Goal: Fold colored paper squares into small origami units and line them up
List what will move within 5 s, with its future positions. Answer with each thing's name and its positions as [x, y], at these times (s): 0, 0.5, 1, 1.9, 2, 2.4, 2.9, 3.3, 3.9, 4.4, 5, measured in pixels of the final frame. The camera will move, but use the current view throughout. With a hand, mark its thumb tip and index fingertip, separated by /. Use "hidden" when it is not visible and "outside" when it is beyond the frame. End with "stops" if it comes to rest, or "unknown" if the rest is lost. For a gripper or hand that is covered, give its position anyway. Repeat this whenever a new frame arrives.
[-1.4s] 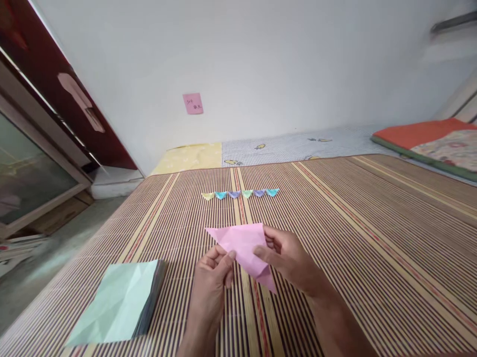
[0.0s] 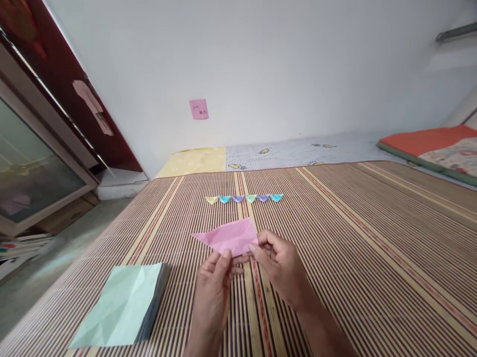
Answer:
pink origami paper: [230, 238] [234, 245] [239, 245] [254, 269] [250, 262] [241, 251] [247, 262] [244, 259] [241, 255] [242, 256] [236, 252]
left hand: [234, 248]/[237, 247] [241, 252]/[240, 247] [240, 252]/[237, 250] [258, 272]/[256, 260] [258, 271]/[256, 266] [246, 258]/[248, 256] [256, 266]/[259, 258] [249, 260]/[253, 255] [249, 262]/[254, 254] [250, 261]/[256, 255] [239, 258]/[236, 242]
right hand: [251, 243]/[254, 254] [251, 243]/[254, 250] [253, 241]/[254, 247] [257, 258]/[253, 261] [260, 249]/[249, 237] [248, 251]/[254, 264] [251, 254]/[260, 267] [262, 241]/[256, 239] [251, 257]/[246, 248] [249, 260]/[248, 262] [252, 261]/[242, 264]

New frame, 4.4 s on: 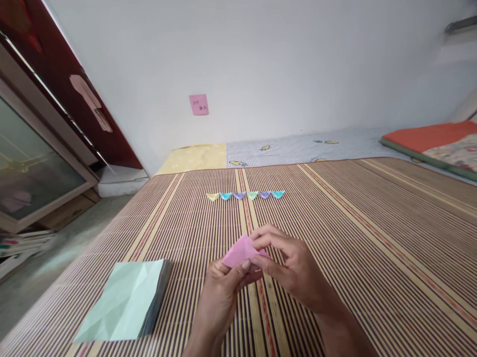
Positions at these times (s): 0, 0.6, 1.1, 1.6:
pink origami paper: [244, 253] [238, 249] [232, 248] [241, 252]
left hand: [253, 257]/[258, 252] [241, 255]/[238, 238] [243, 253]/[234, 232] [252, 255]/[254, 241]

